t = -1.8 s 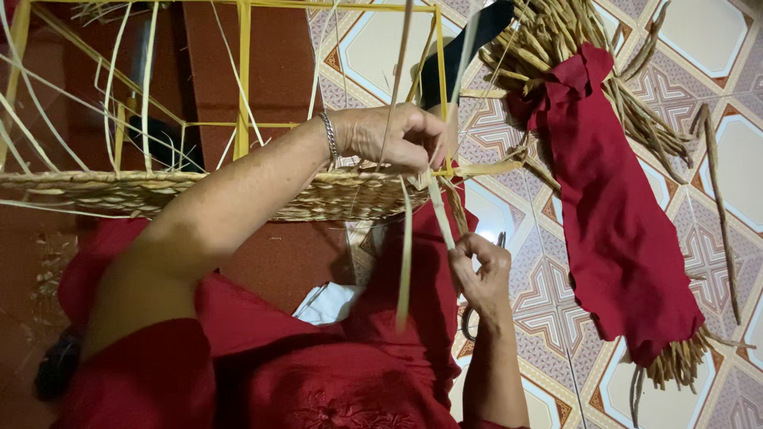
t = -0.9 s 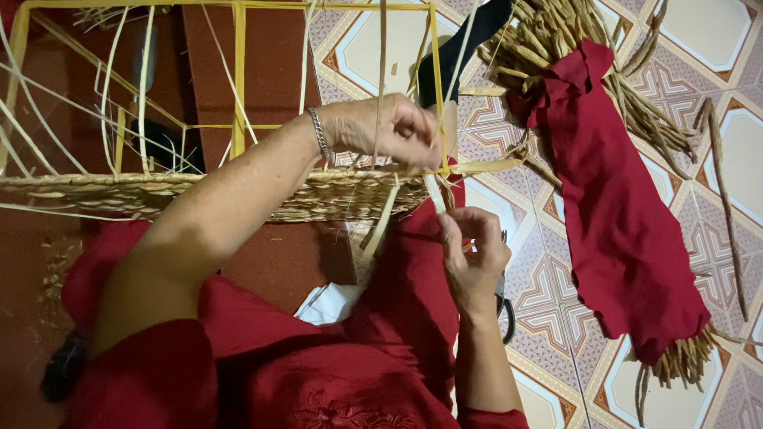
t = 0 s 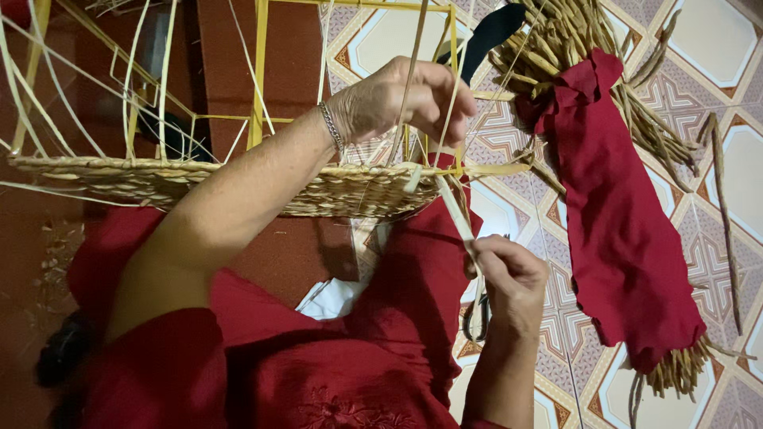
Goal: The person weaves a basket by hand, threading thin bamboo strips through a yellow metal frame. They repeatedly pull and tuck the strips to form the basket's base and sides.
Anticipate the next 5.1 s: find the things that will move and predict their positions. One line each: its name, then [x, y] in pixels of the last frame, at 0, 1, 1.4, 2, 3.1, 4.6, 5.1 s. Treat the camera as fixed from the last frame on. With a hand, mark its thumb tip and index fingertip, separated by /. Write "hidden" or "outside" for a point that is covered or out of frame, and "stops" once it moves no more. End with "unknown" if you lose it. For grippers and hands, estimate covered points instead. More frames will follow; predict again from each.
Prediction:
short flat pale fiber strip: [460, 224] [462, 129] [457, 148] [433, 139] [437, 211] [500, 225] [481, 136]
left hand: [449, 114]/[472, 111] [450, 141]/[458, 133] [444, 167]/[452, 142] [444, 176]/[452, 149] [431, 162]/[452, 157] [431, 186]/[437, 181] [456, 146]/[447, 105]
right hand: [483, 252]/[475, 243] [515, 162]/[488, 159] [456, 185]/[470, 178] [420, 206]/[428, 179] [442, 242]/[444, 242] [529, 237]/[498, 243] [493, 188]/[499, 175]

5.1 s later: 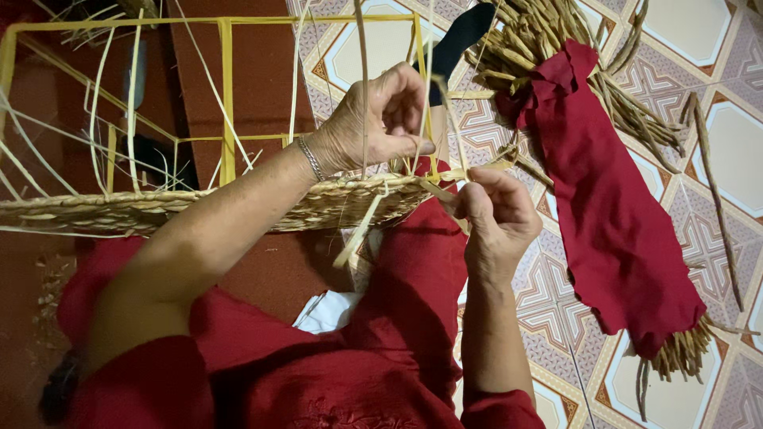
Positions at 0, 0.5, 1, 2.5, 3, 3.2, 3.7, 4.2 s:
short flat pale fiber strip: [457, 137] [445, 143] [435, 154] [427, 161] stops
tapered tan dried fiber strand: [447, 198] [446, 200] hidden [468, 252] [445, 236] [435, 230] [411, 214] [411, 214]
left hand: [432, 150]/[420, 110] [429, 148]/[423, 121] [413, 132]/[409, 134] [420, 176]/[423, 157] [417, 176]/[427, 157] [422, 177]/[424, 157] [421, 173]/[426, 167] [420, 172]/[429, 152]
right hand: [474, 187]/[479, 175] [464, 187]/[482, 164] [473, 163]/[478, 147] [402, 215]/[406, 204] [436, 199]/[444, 198] [428, 198]/[445, 189] [423, 204]/[423, 196] [426, 194]/[434, 190]

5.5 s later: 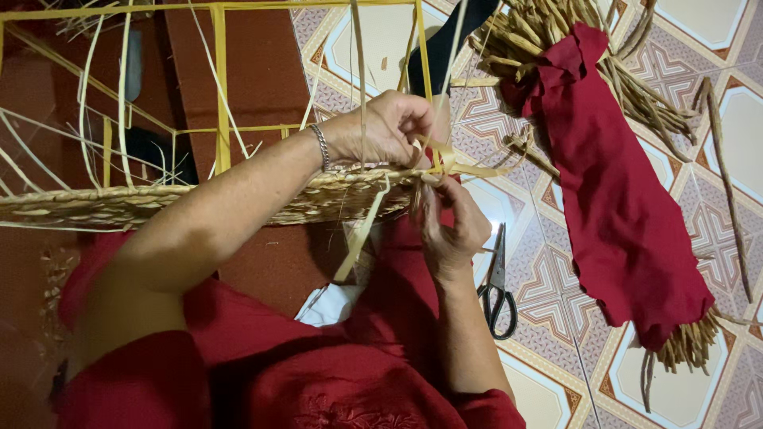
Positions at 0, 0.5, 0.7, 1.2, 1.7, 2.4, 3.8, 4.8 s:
short flat pale fiber strip: [436, 147] [437, 152] [437, 154] [434, 165] [437, 171] hidden hidden hidden
narrow golden fiber strand: [479, 170] [479, 170] [479, 170] [479, 170] [479, 170] [479, 170] [429, 169] [426, 102]
left hand: [432, 166]/[430, 143] [430, 161]/[435, 147] [431, 165]/[436, 151] [421, 166]/[427, 161] [412, 167]/[429, 171] [427, 163]/[423, 150] [435, 164]/[433, 157] [426, 162]/[408, 157]
right hand: [428, 183]/[440, 171] [427, 183]/[441, 174] [435, 185]/[441, 174] [464, 213]/[470, 218] [488, 219]/[493, 223] [443, 195]/[449, 200] [446, 123]/[443, 116] [447, 138]/[427, 131]

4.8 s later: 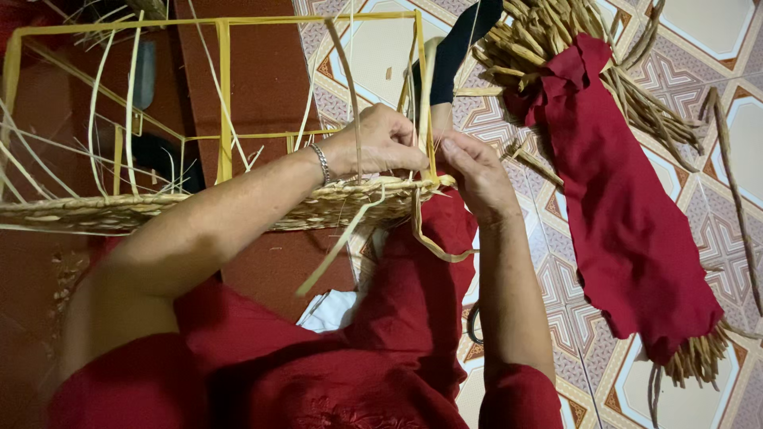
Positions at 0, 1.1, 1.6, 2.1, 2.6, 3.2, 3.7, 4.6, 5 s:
long thick dried fiber strand: [351, 83] [351, 83] [351, 83] [351, 83] [351, 83] [351, 83] [606, 133] [360, 73] [357, 71]
narrow golden fiber strand: [424, 107] [502, 142] [497, 165] [500, 172] [507, 201] [481, 193] hidden hidden hidden
left hand: [424, 167]/[407, 162] [428, 177]/[440, 170] [425, 167]/[418, 167] [417, 168]/[417, 163] [391, 123]/[394, 117] [404, 117]/[383, 123] [443, 183]/[438, 177] [418, 157]/[428, 143] [414, 149]/[423, 136]
right hand: [447, 143]/[427, 137] [474, 161]/[475, 158] [476, 166]/[477, 163] [492, 170]/[490, 168] [493, 199]/[495, 197] [491, 200]/[479, 185] [460, 187]/[488, 177] [438, 208]/[452, 187] [435, 195]/[451, 169]

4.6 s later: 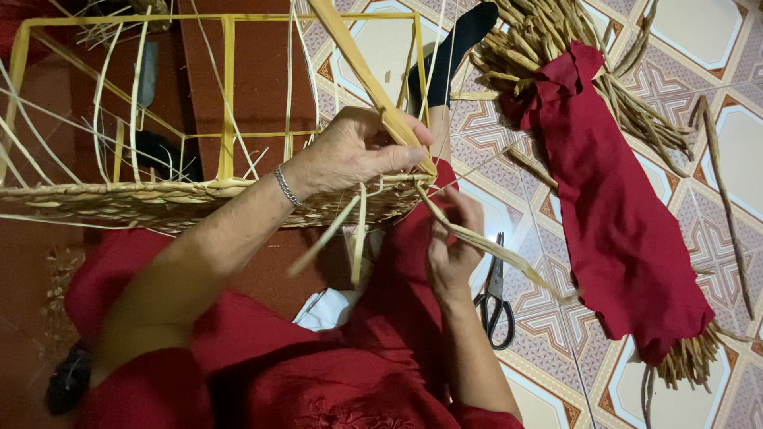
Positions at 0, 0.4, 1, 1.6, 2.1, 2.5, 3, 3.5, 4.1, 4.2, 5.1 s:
woven basket with yellow metal frame: [224, 131] [228, 132] [229, 131] [230, 129] [233, 129] [222, 129] [228, 128] [230, 128] [228, 127] [229, 127] [240, 130]
long thick dried fiber strand: [364, 74] [361, 72] [537, 92] [341, 70] [278, 92] [227, 201] [245, 317] [343, 343] stops
tapered tan dried fiber strand: [489, 247] [489, 247] [489, 247] [489, 247] [482, 246] [525, 198] [539, 114] [410, 100] [390, 91] [398, 115] [290, 220]
thin pale bamboo strip: [328, 232] [328, 232] [351, 220] [276, 241] [224, 122] [259, 257] hidden hidden hidden hidden hidden
left hand: [417, 158]/[427, 145] [414, 150]/[422, 138] [358, 177]/[370, 160] [335, 231]/[315, 197] [423, 202]/[414, 154] [399, 186]/[401, 179] [393, 215]/[407, 202] [407, 145]/[416, 141] [418, 131]/[395, 61] [408, 160]/[386, 86] [270, 205]/[302, 200]
right hand: [436, 209]/[450, 188] [433, 196]/[449, 170] [434, 173]/[436, 162] [432, 190]/[453, 172] [416, 198]/[426, 182] [455, 173]/[446, 169] [439, 154]/[432, 143] [434, 143]/[437, 136] [432, 138]/[418, 138] [429, 138]/[424, 135] [435, 188]/[424, 161]

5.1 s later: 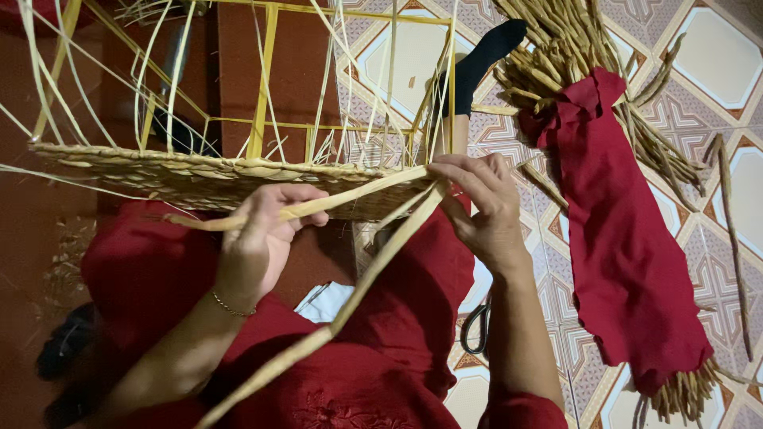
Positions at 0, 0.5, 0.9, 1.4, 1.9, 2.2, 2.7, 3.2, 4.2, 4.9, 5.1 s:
woven basket with yellow metal frame: [256, 117] [238, 112] [239, 112] [244, 113] [239, 110] [239, 111] [261, 115] [239, 110] [238, 113] [234, 107] [249, 116]
long thick dried fiber strand: [334, 328] [331, 313] [461, 299] [338, 304] [428, 317] [484, 291] [213, 187] [261, 209] [255, 217] [279, 222] [279, 222]
tapered tan dried fiber strand: [298, 210] [260, 139] [336, 285] [406, 290] [406, 290] [406, 290] [406, 290] [406, 290] [406, 290] [344, 276] [200, 119]
left hand: [278, 194]/[310, 193] [361, 211]/[393, 180] [418, 177]/[420, 141] [393, 165]/[407, 180] [409, 201]/[412, 192] [390, 217]/[425, 200] [370, 164]/[375, 141] [390, 194]/[382, 168] [388, 187]/[381, 181] [412, 227]/[419, 199] [377, 162]/[386, 142]
right hand: [445, 195]/[436, 167] [449, 154]/[445, 151] [453, 151]/[441, 158] [445, 160]/[445, 145] [430, 153]/[439, 147] [424, 154]/[426, 149] [418, 177]/[424, 157] [432, 151]/[435, 155] [436, 154]/[443, 149] [428, 159]/[420, 139] [425, 183]/[419, 159]

